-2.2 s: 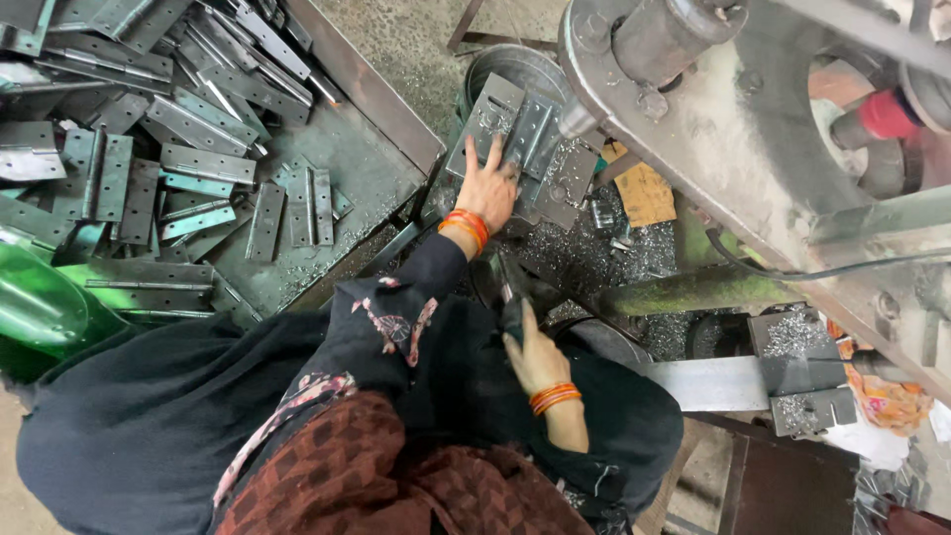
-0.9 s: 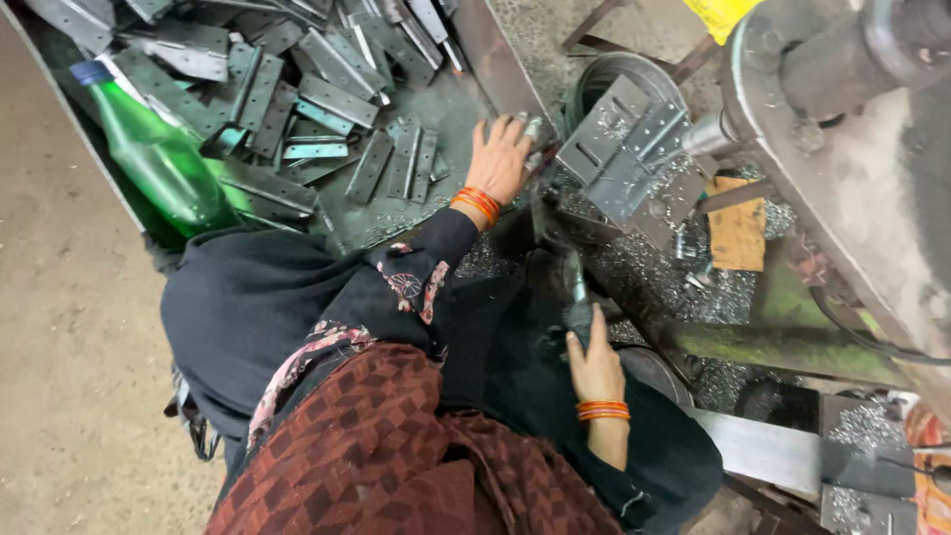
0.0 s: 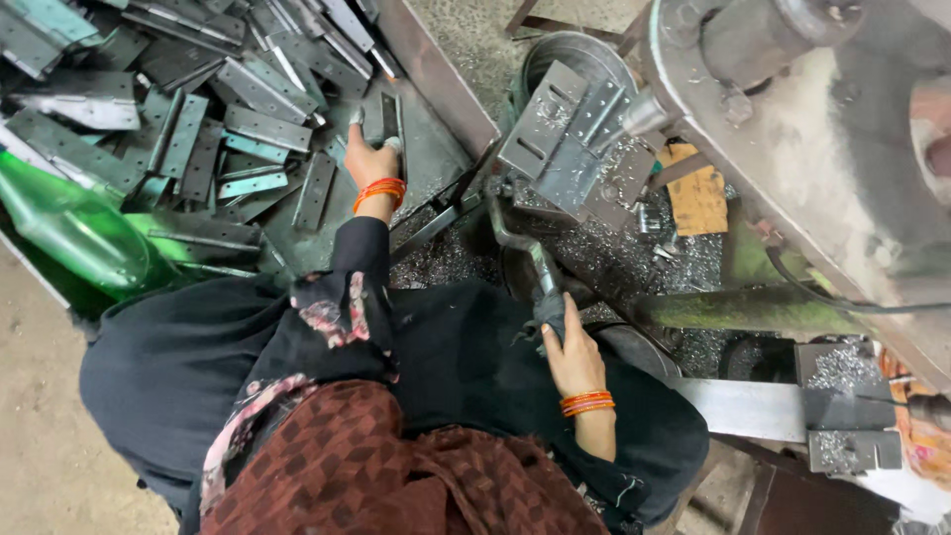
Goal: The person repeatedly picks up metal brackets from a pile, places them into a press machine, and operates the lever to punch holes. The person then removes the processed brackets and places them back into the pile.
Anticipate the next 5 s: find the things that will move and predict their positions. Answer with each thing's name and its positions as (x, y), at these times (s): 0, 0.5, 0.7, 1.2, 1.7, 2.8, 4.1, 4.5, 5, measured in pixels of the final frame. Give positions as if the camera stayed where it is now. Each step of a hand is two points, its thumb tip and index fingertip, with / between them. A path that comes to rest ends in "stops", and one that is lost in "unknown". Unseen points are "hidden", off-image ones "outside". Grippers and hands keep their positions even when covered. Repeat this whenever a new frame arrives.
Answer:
steel hinge bracket: (386, 119) (575, 164) (577, 164) (579, 154) (581, 138) (599, 129) (567, 179) (581, 184) (565, 182)
left hand: (394, 143)/(359, 115) (557, 181)/(565, 154) (556, 227)/(547, 189) (551, 201)/(554, 181) (567, 187)/(554, 175) (573, 175)/(571, 157) (532, 214)/(534, 202) (558, 198)/(563, 182) (523, 167)/(533, 137)
right hand: (546, 327)/(571, 292) (545, 328)/(572, 290) (547, 327)/(574, 290) (539, 335)/(567, 301) (550, 317)/(576, 287) (541, 332)/(570, 296) (536, 329)/(566, 292) (597, 266)/(623, 239) (576, 229)/(581, 206)

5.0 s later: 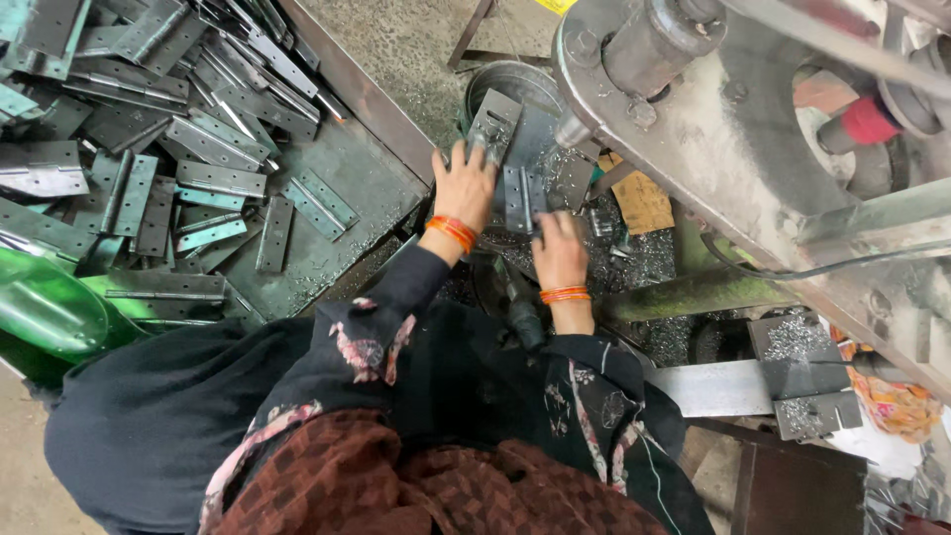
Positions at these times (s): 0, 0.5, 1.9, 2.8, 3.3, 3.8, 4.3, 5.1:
steel hinge bracket: (523, 198) (528, 173) (546, 144) (545, 127) stops
steel hinge bracket: (275, 233) (275, 233) (275, 233) (275, 233) (284, 217) (361, 148) (527, 183) (529, 172)
left hand: (483, 188)/(489, 160) (503, 210)/(503, 201) (525, 196)/(524, 183) (365, 188)/(344, 162) (313, 228)/(291, 216) (373, 167)/(344, 138) (513, 217)/(515, 195) (515, 213)/(513, 201)
right hand: (540, 241)/(541, 219) (507, 315)/(529, 276) (492, 333)/(519, 306) (507, 316)/(525, 294) (500, 313)/(520, 290) (502, 313)/(523, 290) (505, 313)/(529, 291) (494, 325)/(518, 303)

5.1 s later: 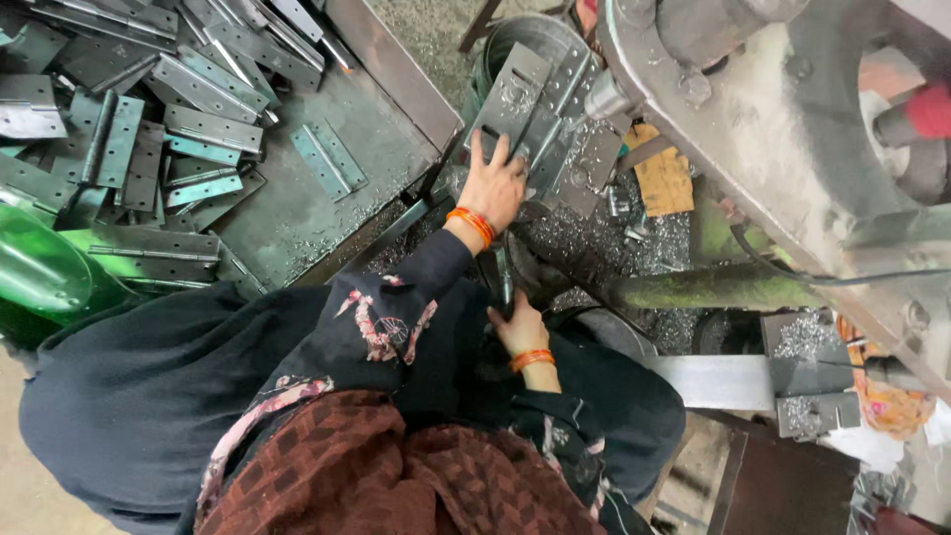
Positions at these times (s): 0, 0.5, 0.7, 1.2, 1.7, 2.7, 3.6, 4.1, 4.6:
steel hinge bracket: (544, 146) (554, 126) (552, 119) (563, 112) (566, 98) (542, 171) (531, 152) (540, 132) (550, 111)
left hand: (522, 187)/(521, 174) (533, 171)/(527, 158) (529, 161)/(527, 152) (538, 160)/(537, 142) (542, 138)/(541, 119) (527, 188)/(525, 171) (508, 195)/(514, 172) (520, 173)/(518, 161) (532, 157)/(528, 147)
right hand: (492, 304)/(518, 282) (490, 312)/(515, 295) (509, 288)/(531, 268) (506, 297)/(529, 274) (488, 301)/(512, 282) (559, 246)/(579, 219) (511, 286)/(537, 251) (503, 296)/(524, 273) (504, 295)/(528, 268)

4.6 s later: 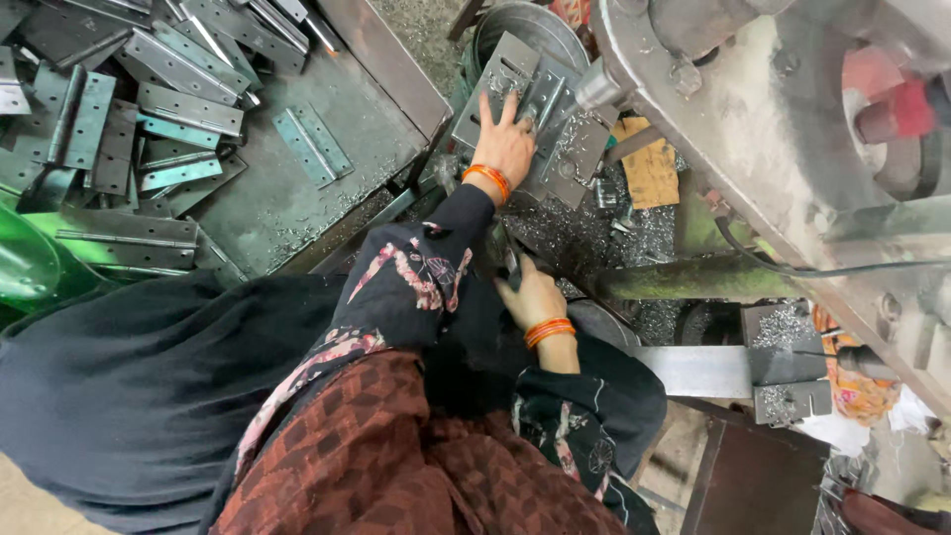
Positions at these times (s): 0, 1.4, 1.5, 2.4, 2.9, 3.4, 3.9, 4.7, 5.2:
bent metal lever handle: (507, 257) (491, 270) (492, 263) (498, 252) (499, 255) (508, 256) (514, 251) (506, 254) (500, 260)
steel hinge bracket: (550, 101) (565, 88) (562, 83) (562, 83) (562, 83) (562, 83) (562, 83) (562, 83) hidden
bluish steel hinge bracket: (312, 144) (312, 144) (312, 144) (367, 155) (367, 154) (444, 77) (548, 149) (550, 128) (548, 112)
left hand: (530, 147)/(527, 137) (531, 148)/(531, 135) (517, 145)/(516, 126) (346, 176)/(338, 136) (350, 164)/(333, 129) (409, 94)/(388, 39) (525, 208)/(504, 176) (521, 169)/(516, 157) (522, 158)/(518, 149)
right hand: (499, 286)/(524, 259) (479, 298)/(507, 274) (482, 299)/(508, 274) (497, 290)/(520, 262) (497, 292)/(519, 264) (494, 292)/(521, 262) (497, 286)/(524, 258) (492, 289)/(516, 264) (487, 294)/(513, 270)

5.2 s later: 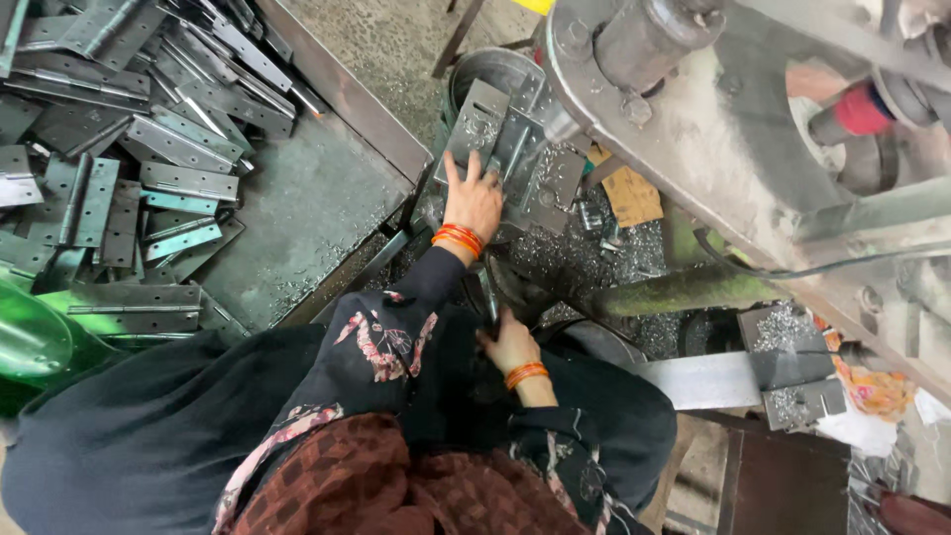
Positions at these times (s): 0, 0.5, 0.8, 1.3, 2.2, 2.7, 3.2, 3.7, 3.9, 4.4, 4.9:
bent metal lever handle: (489, 294) (484, 298) (486, 294) (486, 287) (511, 296) (511, 296) (495, 287) (490, 290) (479, 305) stops
bluish steel hinge bracket: (514, 153) (518, 147) (516, 133) (508, 138) (511, 231) (521, 196) (510, 179) (508, 160) (509, 158) (517, 142) (524, 126)
left hand: (498, 195)/(493, 187) (501, 191)/(499, 176) (503, 175)/(495, 168) (498, 189)/(482, 175) (478, 220)/(475, 203) (483, 198)/(476, 166) (483, 214)/(487, 199) (496, 202)/(489, 188) (498, 196)/(494, 179) (503, 187)/(500, 176) (513, 173)/(502, 166)
right hand: (481, 327)/(504, 301) (471, 338)/(494, 312) (478, 325)/(501, 301) (479, 318)/(498, 297) (514, 267)/(538, 244) (527, 239)/(536, 223) (487, 323)/(509, 285) (482, 325)/(502, 297) (467, 339)/(494, 311) stops

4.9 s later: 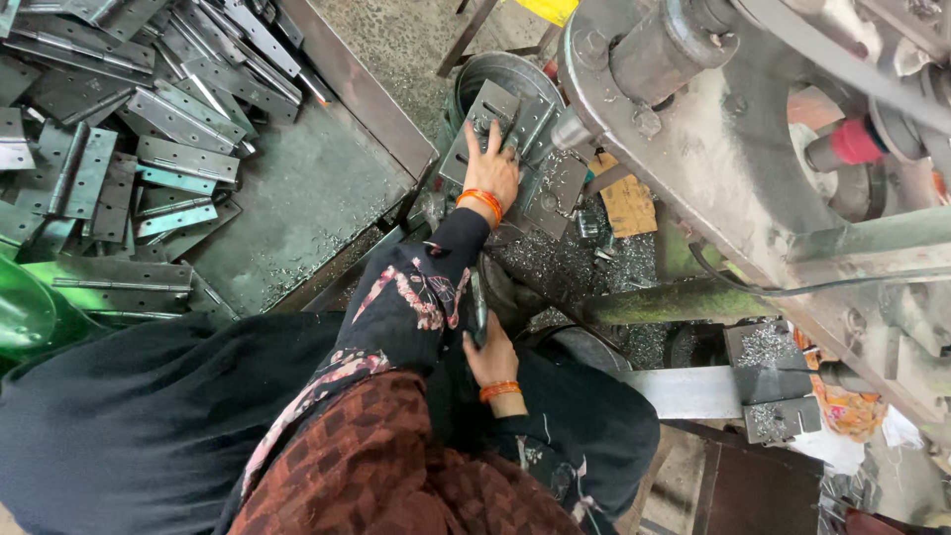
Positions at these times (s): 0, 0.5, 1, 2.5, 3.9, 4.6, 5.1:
bent metal lever handle: (477, 302) (481, 287) (480, 287) (481, 284) (499, 284) stops
steel hinge bracket: hidden hidden hidden (328, 167) (518, 163) (531, 140) (530, 135)
left hand: (517, 176)/(507, 168) (349, 141)/(324, 108) (121, 176)/(103, 171) (325, 165)/(313, 148) (501, 207)/(493, 198) (516, 183)/(512, 177) (513, 179)/(509, 172)
right hand: (465, 330)/(491, 305) (486, 314)/(505, 286) (485, 316)/(505, 286) (483, 313)/(503, 283) (491, 313)/(509, 288) (482, 317)/(504, 291) (491, 314)/(509, 289)

